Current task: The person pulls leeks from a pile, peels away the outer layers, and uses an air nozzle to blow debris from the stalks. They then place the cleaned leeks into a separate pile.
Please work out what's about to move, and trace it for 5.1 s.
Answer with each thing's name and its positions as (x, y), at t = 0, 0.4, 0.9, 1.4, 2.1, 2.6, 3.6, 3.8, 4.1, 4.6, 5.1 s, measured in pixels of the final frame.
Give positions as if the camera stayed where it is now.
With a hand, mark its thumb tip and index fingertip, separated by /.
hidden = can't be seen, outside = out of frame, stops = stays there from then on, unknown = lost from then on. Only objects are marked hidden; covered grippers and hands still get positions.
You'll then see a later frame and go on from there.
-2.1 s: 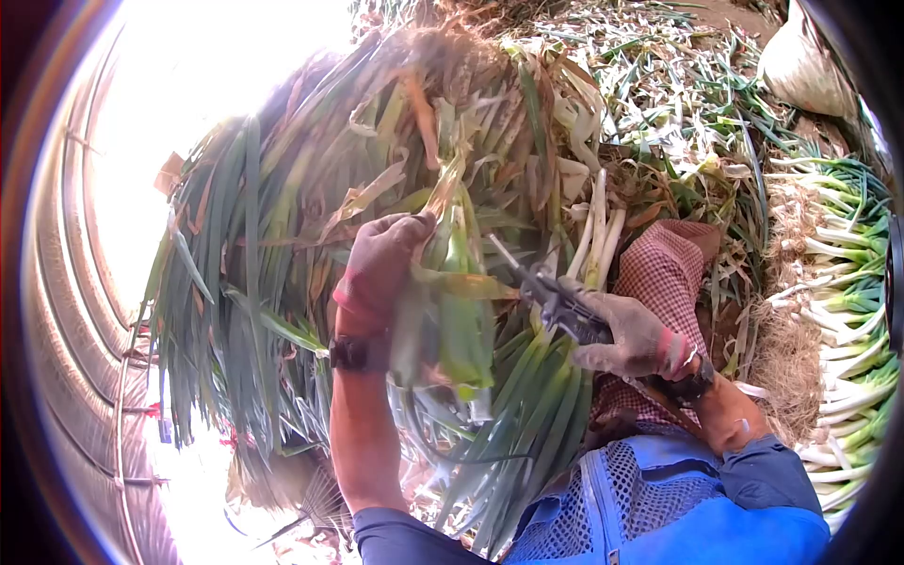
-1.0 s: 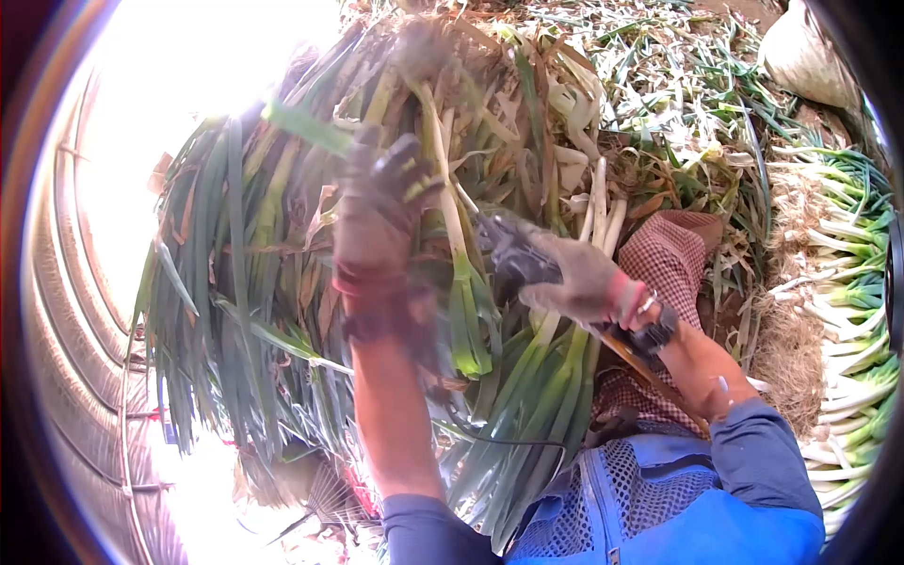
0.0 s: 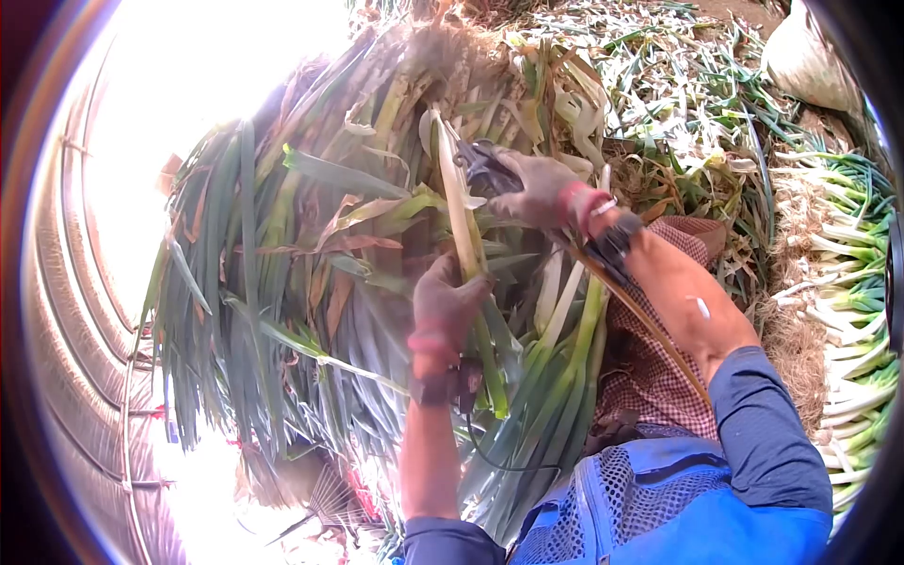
black air nozzle gun: (487, 167) (510, 188) (619, 271) (610, 287) (548, 294) (557, 270) (493, 121) (472, 97) (487, 113) (464, 112) (527, 175)
leek: (470, 261) (463, 273) (429, 197) (570, 284) hidden hidden hidden hidden hidden hidden hidden
slender leek: hidden hidden hidden hidden (403, 269) (413, 269) (471, 164) (471, 155) (473, 160) (473, 187) (479, 196)
left hand: (488, 272)/(476, 253) (484, 277)/(474, 252) (435, 144)/(438, 108) (562, 291)/(560, 274) (369, 304)/(361, 303) (456, 403)/(453, 397) (512, 192)/(474, 173) (495, 186)/(463, 166) (489, 192)/(470, 178) (493, 217)/(463, 197) (495, 221)/(477, 210)
right hand: (495, 201)/(500, 149) (523, 227)/(516, 173) (639, 322)/(624, 245) (634, 343)/(622, 262) (577, 355)/(556, 273) (581, 330)/(563, 244) (509, 155)/(510, 106) (487, 125)/(489, 81) (501, 145)/(502, 98) (474, 139)/(476, 99) (543, 215)/(541, 150)

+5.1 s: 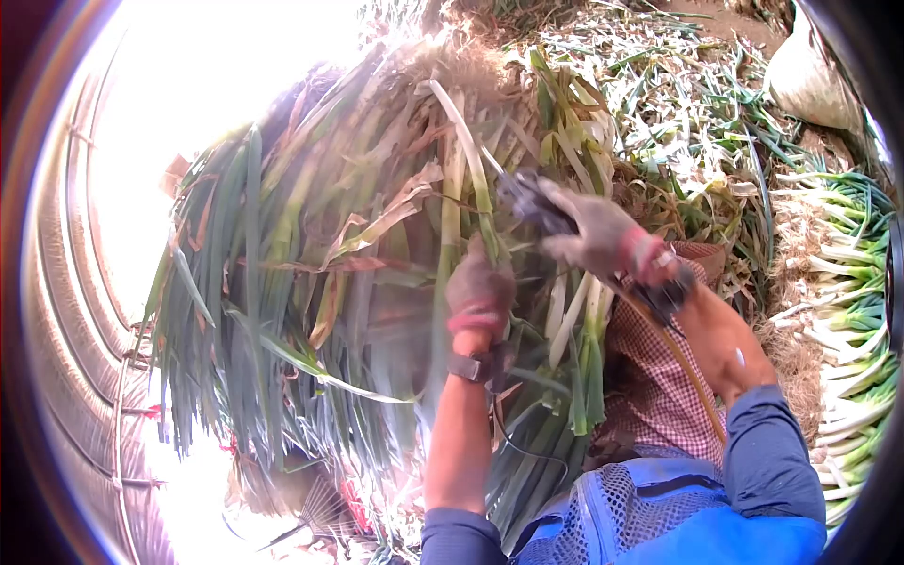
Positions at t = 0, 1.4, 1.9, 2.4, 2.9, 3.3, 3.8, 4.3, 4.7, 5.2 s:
black air nozzle gun: (534, 203) (564, 284) (551, 167) (593, 290) (562, 316) (548, 276) (535, 219) (581, 257) (553, 316) (568, 311)
slender leek: (486, 223) (683, 308) stops
leek: (451, 226) (498, 271) (506, 259) (504, 259) (468, 260) (468, 263) (484, 272) (653, 303) stops
dry brown leek leaf: hidden hidden hidden hidden hidden hidden hidden (323, 311) (331, 301) (364, 315)
left hand: (500, 247)/(482, 235) (496, 307)/(480, 291) (503, 300)/(478, 286) (502, 306)/(484, 292) (453, 289)/(448, 284) (457, 293)/(451, 287) (480, 311)/(472, 299) (463, 327)/(447, 303) (349, 318)/(317, 310) (386, 352)/(377, 355)
right hand: (548, 243)/(548, 177) (568, 321)/(576, 263) (552, 193)/(563, 157) (605, 324)/(594, 262) (578, 353)/(570, 282) (554, 319)/(558, 252) (542, 256)/(543, 203) (587, 302)/(592, 233) (568, 368)/(564, 294) (584, 362)/(579, 280)

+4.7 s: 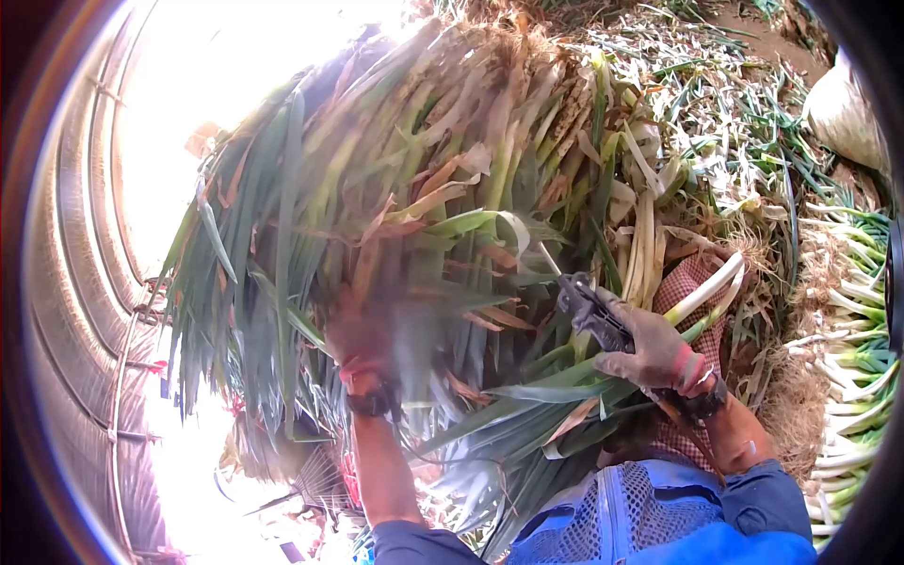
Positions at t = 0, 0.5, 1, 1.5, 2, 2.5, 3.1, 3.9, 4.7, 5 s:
black air nozzle gun: (590, 311) (608, 307) (598, 306) (604, 304) (603, 310) (611, 302) (589, 303) (519, 265) (502, 172) (539, 265)
dry brown leek leaf: (364, 271) (401, 288) (382, 315) hidden hidden hidden hidden hidden hidden hidden
leek: hidden hidden hidden (396, 160) (405, 156) (430, 208) (471, 214) (453, 285) (462, 272) (474, 301)
left hand: (380, 291)/(347, 279) (418, 329)/(408, 331) (377, 327)/(352, 315) (398, 179)/(378, 187) (416, 193)/(395, 185) (442, 249)/(419, 251) (489, 256)/(460, 256) (479, 345)/(457, 334) (487, 320)/(466, 295) (484, 337)/(484, 301)
right hand: (600, 364)/(603, 290) (617, 359)/(621, 278) (611, 364)/(609, 282) (612, 359)/(611, 288) (611, 362)/(613, 287) (621, 350)/(623, 274) (603, 354)/(607, 271) (530, 307)/(533, 233) (514, 215)/(518, 152) (556, 310)/(549, 230)

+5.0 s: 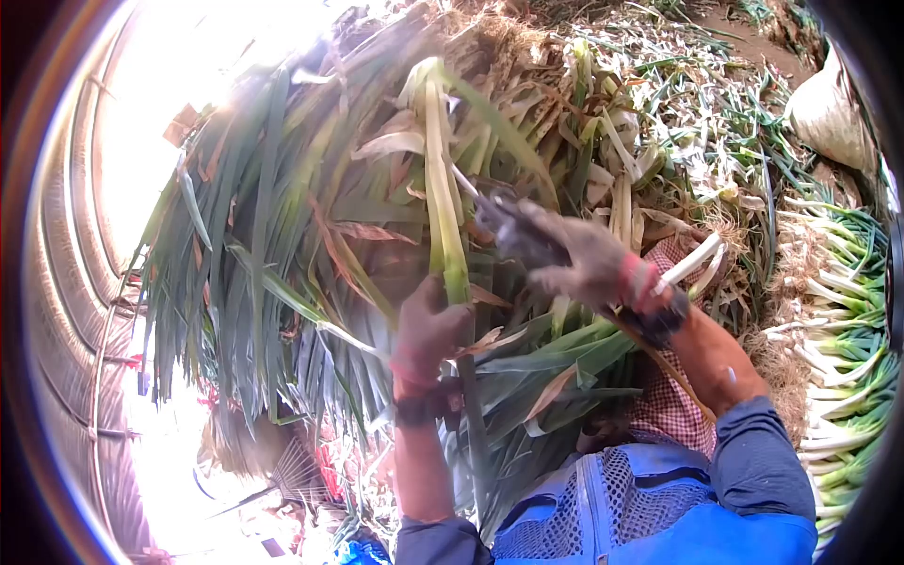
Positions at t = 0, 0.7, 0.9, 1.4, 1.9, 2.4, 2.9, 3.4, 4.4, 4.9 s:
black air nozzle gun: (517, 232) (557, 213) (574, 211) (585, 273) (608, 65) (618, 193) (558, 220) (538, 233) (512, 174) (509, 166)
leek: (452, 261) (513, 297) (521, 301) (551, 308) (580, 312) (640, 216) stops
thick leek: hidden hidden hidden hidden hidden hidden (367, 184) (381, 159) (425, 191) (424, 188)
left hand: (461, 306)/(461, 271) (520, 355)/(504, 308) (530, 357)/(509, 310) (558, 383)/(533, 328) (566, 397)/(555, 343) (477, 282)/(448, 239) (358, 247)/(334, 240) (386, 182)/(369, 165) (428, 224)/(398, 205) (425, 233)/(402, 197)
right hand: (534, 276)/(527, 199) (565, 253)/(573, 188) (575, 249)/(586, 186) (596, 311)/(582, 247) (626, 98)/(626, 82) (629, 240)/(629, 177) (569, 276)/(567, 205) (549, 284)/(539, 213) (510, 207)/(517, 157) (517, 204)/(514, 151)

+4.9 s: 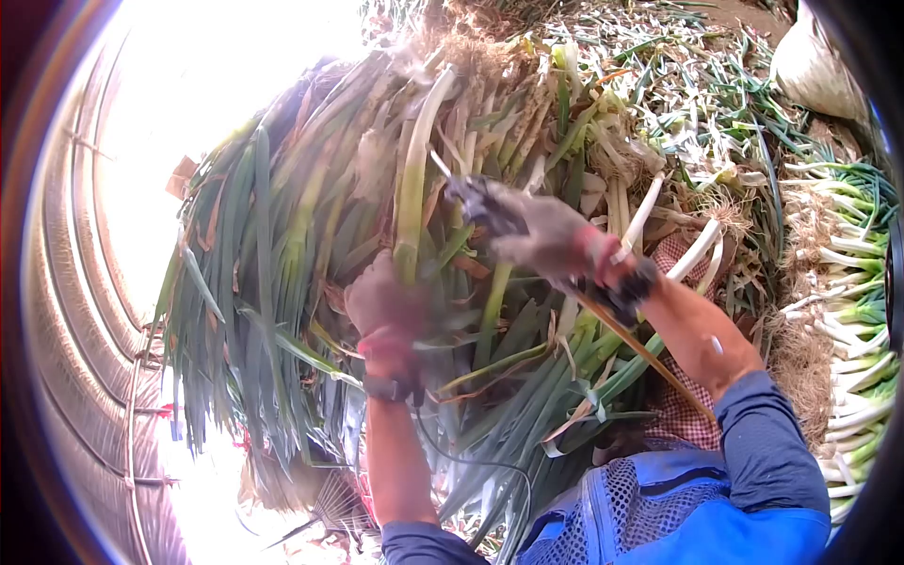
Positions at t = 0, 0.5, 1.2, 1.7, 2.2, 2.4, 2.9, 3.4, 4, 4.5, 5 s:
black air nozzle gun: (484, 205) (591, 298) (514, 216) (539, 224) (623, 266) (673, 230) (600, 259) (470, 285) (420, 171) (492, 259) (476, 198)
thick leek: (408, 237) (458, 244) (458, 253) (467, 241) (586, 250) (678, 269) stops
leek: hidden hidden hidden hidden hidden hidden (372, 232) (350, 228) (364, 217) (423, 266) (442, 267)
left hand: (418, 278)/(391, 247) (471, 294)/(445, 273) (462, 278)/(446, 261) (486, 276)/(457, 270) (628, 303)/(592, 298) (675, 313)/(659, 298) (393, 263)/(370, 250) (357, 232)/(330, 215) (371, 227)/(347, 215) (432, 294)/(427, 290) (457, 297)/(438, 299)
right hand: (497, 243)/(489, 186) (617, 356)/(596, 275) (526, 255)/(520, 192) (557, 265)/(549, 200) (643, 313)/(629, 237) (681, 266)/(675, 206) (629, 299)/(602, 232) (492, 326)/(483, 251) (419, 201)/(430, 175) (507, 308)/(506, 244) (484, 229)/(485, 183)

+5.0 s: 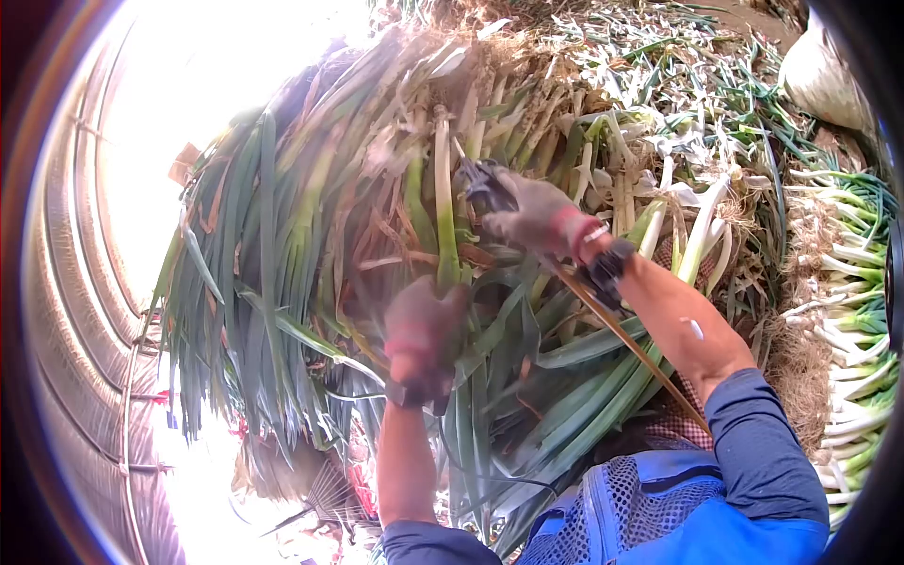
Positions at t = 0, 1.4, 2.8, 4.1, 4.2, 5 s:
black air nozzle gun: (484, 186) (526, 259) (565, 277) (556, 267) (554, 275) (565, 270)
leek: (448, 254) (529, 286) stops
leek: (417, 205) (411, 191) (506, 305) (579, 351) stops
long green leek leaf: hidden hidden (433, 257) (419, 233) (443, 241) (521, 318)
left hand: (463, 285)/(442, 287) (428, 201)/(398, 195) (534, 348)/(498, 342) (418, 298)/(410, 302) (455, 343)/(452, 345) (452, 297)/(444, 309)
right hand: (492, 217)/(495, 172) (541, 301)/(529, 229) (580, 330)/(567, 250) (565, 319)/(560, 240) (567, 321)/(561, 242) (575, 325)/(571, 246)

